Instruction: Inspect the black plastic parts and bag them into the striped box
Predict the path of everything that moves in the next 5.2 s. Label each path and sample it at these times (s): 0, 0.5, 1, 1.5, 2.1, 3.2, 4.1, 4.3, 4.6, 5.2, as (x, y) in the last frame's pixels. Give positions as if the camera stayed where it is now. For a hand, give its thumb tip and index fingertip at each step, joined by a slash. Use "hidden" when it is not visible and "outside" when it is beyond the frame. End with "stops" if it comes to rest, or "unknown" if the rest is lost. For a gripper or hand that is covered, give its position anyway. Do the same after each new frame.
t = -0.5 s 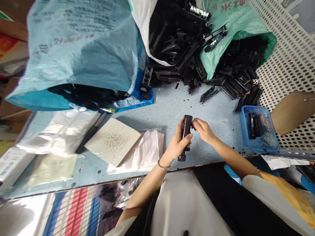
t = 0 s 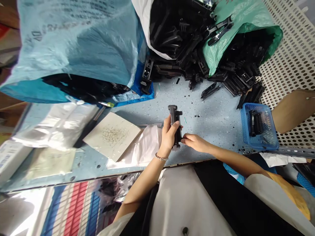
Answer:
black plastic part: (175, 126) (205, 146) stops
black plastic part: (211, 90) (205, 94) (190, 133) (175, 124) (188, 143) hidden (194, 146) stops
black plastic part: hidden hidden hidden hidden (223, 87) (173, 132) (183, 146) stops
black plastic part: hidden hidden hidden hidden hidden hidden (198, 80) (197, 84) (175, 117) (180, 126)
left hand: (178, 121)/(177, 118) (191, 129)/(188, 123) (195, 124)/(192, 125) (181, 119)/(176, 118) (182, 131)/(179, 122) (174, 118)/(179, 125) (176, 131)/(171, 123) (174, 130)/(170, 123) (175, 109)/(181, 115) (185, 126)/(180, 119)
right hand: (180, 141)/(185, 146) (204, 100)/(199, 94) (193, 116)/(195, 119) (180, 140)/(183, 145) (222, 97)/(227, 97) (176, 150)/(182, 146) (199, 88)/(199, 90) (198, 93)/(197, 98) (188, 129)/(193, 135) (187, 110)/(186, 124)

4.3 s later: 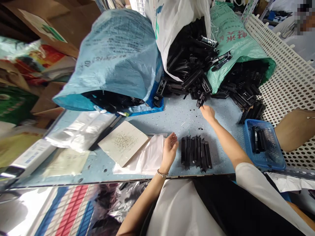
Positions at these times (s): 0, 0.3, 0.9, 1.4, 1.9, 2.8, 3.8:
black plastic part: (201, 100) (180, 128) (184, 137) (184, 141) (185, 141) (182, 143) (173, 137)
left hand: (178, 140)/(175, 133) (181, 121)/(186, 126) (188, 137)/(184, 130) (189, 142)/(181, 125) (189, 141)/(181, 124) (186, 141)/(180, 126) (179, 139)/(166, 125)
right hand: (202, 107)/(201, 112) (191, 140)/(195, 146) (191, 122)/(189, 135) (191, 128)/(193, 133) (194, 124)/(194, 137) (189, 134)/(191, 133) (180, 150)/(184, 157)

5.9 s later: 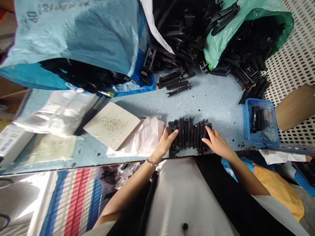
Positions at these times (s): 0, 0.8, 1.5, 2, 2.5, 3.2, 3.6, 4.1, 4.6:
black plastic part: (173, 138) (172, 132) (153, 113) (152, 115) (156, 142) (137, 144) (99, 178) hidden hidden
black plastic part: (182, 132) (182, 132) (182, 132) (182, 132) (182, 132) (182, 132) (184, 121) (168, 119) (156, 125)
small clear plastic bag: hidden hidden (148, 136) (144, 135) (144, 134) (136, 142) (110, 178) hidden hidden
small clear plastic bag: hidden hidden hidden hidden hidden hidden hidden (151, 135) (144, 138)
left hand: (177, 129)/(175, 126) (157, 137)/(163, 140) (148, 135)/(147, 138) (131, 137)/(139, 129) (137, 147)/(139, 130) (146, 168)/(151, 155) (104, 178)/(106, 178) (154, 137)/(153, 140) (143, 140)/(143, 143)
right hand: (205, 136)/(208, 125) (182, 142)/(180, 133) (158, 122)/(155, 126) (156, 122)/(155, 125) (163, 138)/(157, 150) (159, 163)/(152, 153) (182, 112)/(174, 116) (171, 128)/(170, 130) (159, 134)/(160, 136)

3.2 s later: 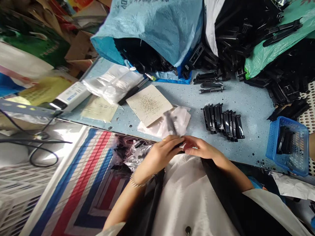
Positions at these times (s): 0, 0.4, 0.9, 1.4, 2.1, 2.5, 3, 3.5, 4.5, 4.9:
black plastic part: (219, 117) (219, 117) (219, 117) (219, 117) (219, 117) (219, 117) (218, 116) (204, 118) (194, 107) (185, 109)
black plastic part: (171, 127) (125, 148) hidden hidden hidden hidden hidden hidden hidden hidden
black plastic part: (209, 118) (209, 121) (201, 113) (189, 115) (204, 119) (199, 136) (136, 164) hidden hidden hidden
small clear plastic bag: (171, 125) (132, 151) hidden hidden hidden hidden hidden hidden hidden hidden
small clear plastic bag: hidden hidden (178, 124) (174, 125) (180, 122) (190, 126) (137, 154) hidden hidden hidden
left hand: (175, 151)/(184, 140) (128, 149)/(129, 150) (181, 126)/(178, 129) (174, 126)/(172, 128) (170, 130)/(177, 123) (189, 143)/(199, 131) (141, 165)/(144, 152) (172, 129)/(172, 127) (175, 122)/(174, 126) (163, 123)/(170, 124)
right hand: (184, 151)/(179, 140) (210, 112)/(201, 113) (202, 122)/(198, 124) (190, 125)/(187, 127) (203, 129)/(199, 131) (196, 137)/(197, 142) (216, 118)/(208, 113) (214, 115)/(208, 112) (196, 119)/(193, 121) (184, 120)/(183, 120)

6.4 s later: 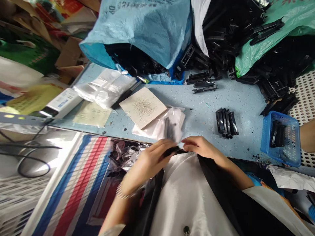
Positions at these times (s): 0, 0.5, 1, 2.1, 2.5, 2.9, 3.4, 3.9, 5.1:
black plastic part: (233, 123) (233, 123) (233, 123) (233, 123) (233, 123) (233, 123) (233, 123) (233, 123) (200, 120)
black plastic part: (222, 123) (220, 123) (203, 120) (185, 128) (203, 138) (219, 134) (219, 132) (212, 118) hidden
small clear plastic bag: hidden hidden (172, 122) (172, 119) (179, 117) (197, 120) (208, 108) (209, 114) hidden
left hand: (170, 155)/(177, 146) (155, 138)/(155, 139) (168, 123)/(167, 127) (164, 134)/(170, 122) (166, 126)/(168, 113) (184, 124)/(190, 122) (196, 119)/(201, 106) (212, 140)/(225, 130) (171, 121)/(168, 125)
right hand: (186, 144)/(183, 142) (216, 117)/(210, 116) (211, 119)/(209, 118) (185, 134)/(184, 137) (206, 144)/(204, 152) (219, 142)/(218, 149) (218, 139)/(216, 146) (211, 131)/(211, 134) (201, 128)/(202, 129)

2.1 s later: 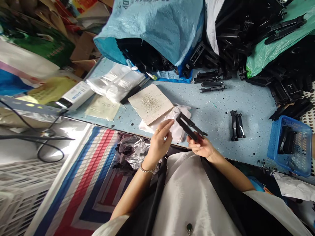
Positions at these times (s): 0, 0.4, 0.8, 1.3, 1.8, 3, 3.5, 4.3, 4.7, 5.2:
black plastic part: (238, 125) (238, 125) (238, 125) (238, 125) (238, 125) (206, 121) (184, 103) (186, 106) (187, 107) (186, 128)
black plastic part: (190, 128) (208, 139) (225, 137) (225, 134) (219, 120) hidden hidden hidden hidden hidden
small clear plastic bag: (179, 118) (185, 116) (203, 120) (215, 109) (216, 115) hidden hidden hidden hidden hidden
small clear plastic bag: hidden hidden hidden hidden hidden (180, 121) (176, 127) (177, 126) (175, 121) (180, 116)
left hand: (170, 132)/(176, 121) (172, 124)/(175, 112) (189, 123)/(196, 122) (202, 119)/(208, 106) (217, 142)/(232, 133) (177, 120)/(174, 123) (176, 123)/(174, 125) (179, 123)/(177, 123) (166, 119)/(169, 120) (171, 128)/(178, 114)
right hand: (190, 133)/(189, 136) (210, 145)/(208, 153) (224, 145)/(222, 151) (223, 141)/(221, 148) (216, 133)/(216, 135) (207, 129)/(207, 130) (187, 114)/(186, 117) (188, 115)/(187, 117) (188, 115)/(187, 117) (189, 133)/(185, 139)

